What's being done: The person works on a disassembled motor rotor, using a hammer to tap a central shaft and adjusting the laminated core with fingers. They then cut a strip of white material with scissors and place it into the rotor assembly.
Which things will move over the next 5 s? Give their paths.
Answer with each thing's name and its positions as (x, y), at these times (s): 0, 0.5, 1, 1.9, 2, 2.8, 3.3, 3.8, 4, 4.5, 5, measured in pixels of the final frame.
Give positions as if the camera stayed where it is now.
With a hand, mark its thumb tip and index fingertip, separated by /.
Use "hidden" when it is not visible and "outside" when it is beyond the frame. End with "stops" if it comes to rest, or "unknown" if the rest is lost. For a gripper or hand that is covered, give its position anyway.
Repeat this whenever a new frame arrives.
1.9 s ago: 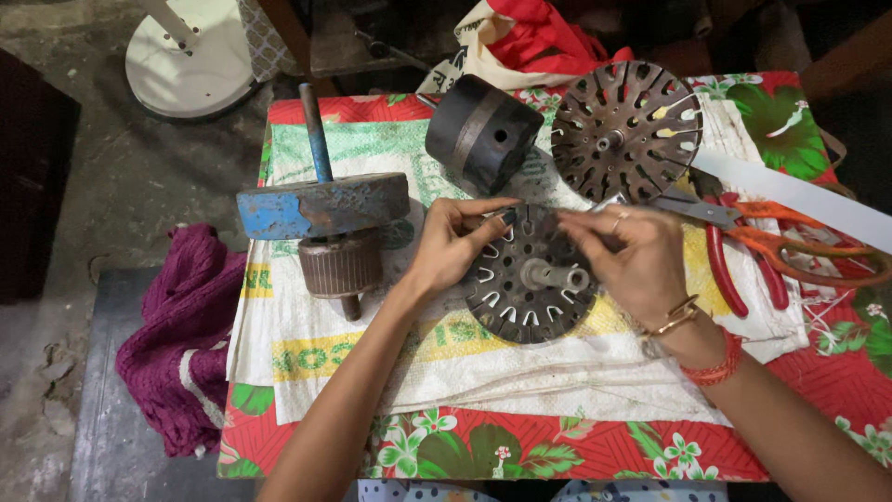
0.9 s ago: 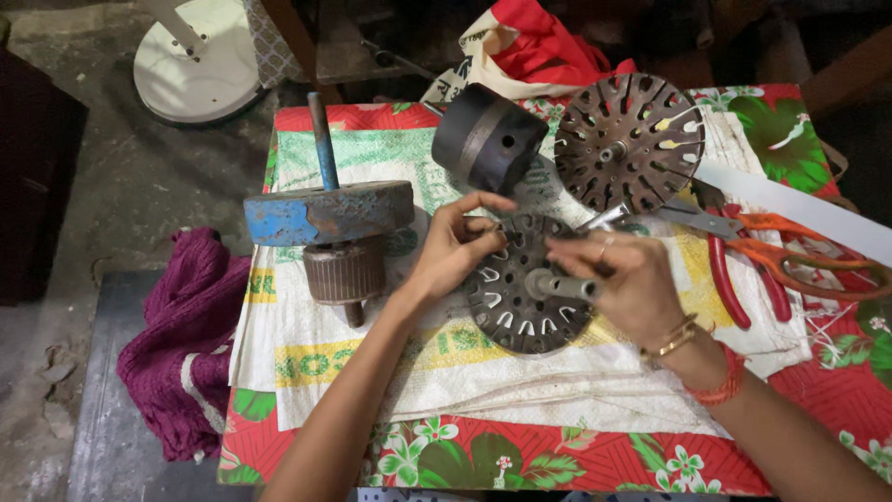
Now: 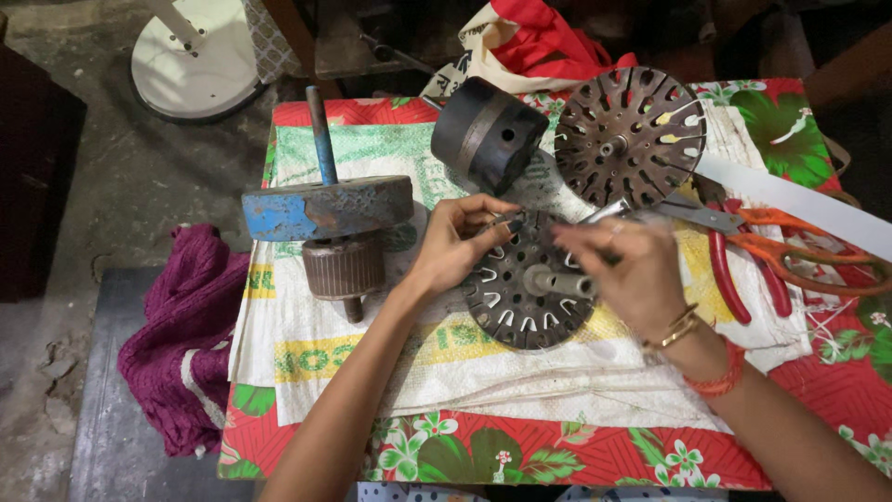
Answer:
flat rusty metal file: (549, 233) (538, 248) (534, 252) (552, 229) (534, 253) (538, 250) (538, 239) (541, 234) (537, 244) (534, 247) (542, 232)
right hand: (568, 246)/(559, 236) (557, 258)/(548, 243) (555, 261)/(546, 241) (573, 235)/(563, 219) (561, 263)/(544, 241) (565, 256)/(548, 240) (564, 254)/(545, 232) (572, 240)/(548, 221) (580, 250)/(546, 234) (578, 249)/(542, 236) (583, 243)/(548, 225)

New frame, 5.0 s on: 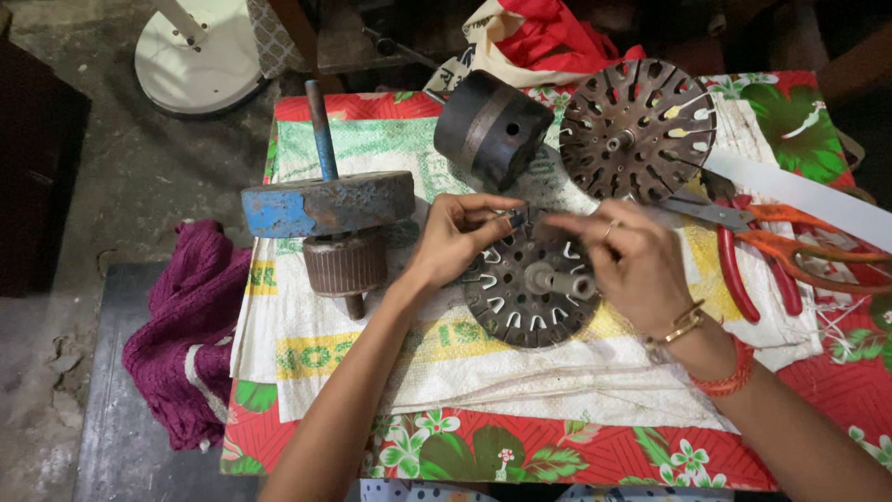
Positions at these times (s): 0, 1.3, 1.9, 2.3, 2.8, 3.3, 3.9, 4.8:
flat rusty metal file: (545, 229) (543, 234) (547, 225) (544, 228) (519, 255) (527, 256) (648, 185) (534, 225)
right hand: (587, 239)/(551, 221) (581, 236)/(549, 225) (588, 243)/(552, 215) (577, 241)/(558, 211) (555, 282)/(537, 248) (560, 290)/(546, 264) (633, 207)/(635, 167) (584, 247)/(548, 224)

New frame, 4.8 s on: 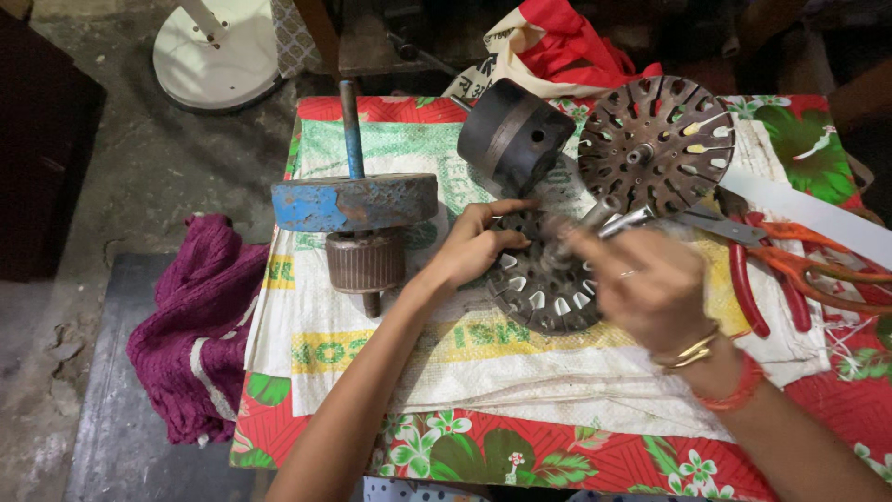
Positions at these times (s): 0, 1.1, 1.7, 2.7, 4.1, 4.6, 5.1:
flat rusty metal file: (557, 229) (556, 236) (578, 216) (579, 217) (552, 234) (560, 231) (560, 229)
right hand: (605, 253)/(573, 229) (608, 264)/(559, 240) (610, 256)/(564, 232) (610, 256)/(560, 232) (604, 267)/(552, 240) (610, 259)/(562, 235) (609, 263)/(558, 233)

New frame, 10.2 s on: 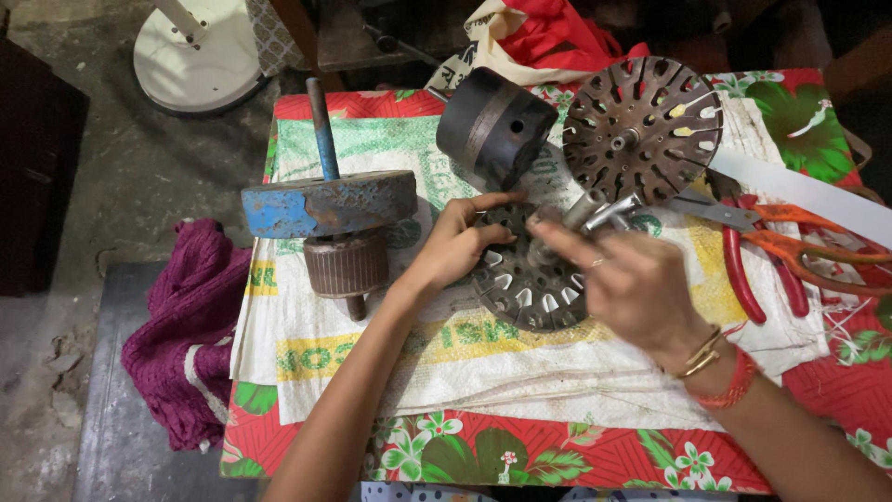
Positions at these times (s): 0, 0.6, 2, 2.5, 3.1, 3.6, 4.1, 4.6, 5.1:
flat rusty metal file: (549, 216) (575, 203) (537, 230) (539, 232) (553, 216) (546, 223) (541, 225) stops

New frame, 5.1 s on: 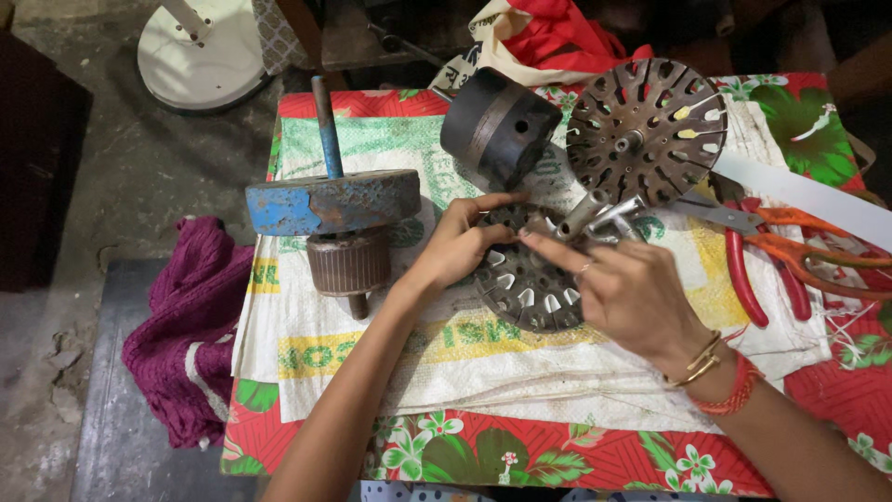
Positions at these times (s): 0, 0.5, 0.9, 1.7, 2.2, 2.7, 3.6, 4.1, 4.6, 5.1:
flat rusty metal file: (541, 229) (538, 229) (580, 199) (597, 279) (598, 283) (580, 257) (523, 279) stops
right hand: (590, 264)/(538, 234) (591, 260)/(538, 237) (607, 249)/(552, 217) (568, 275)/(556, 259) (567, 274)/(559, 264) (588, 259)/(562, 219) (539, 292)/(532, 258) (537, 284)/(529, 240) (542, 284)/(536, 245) (543, 282)/(541, 243)

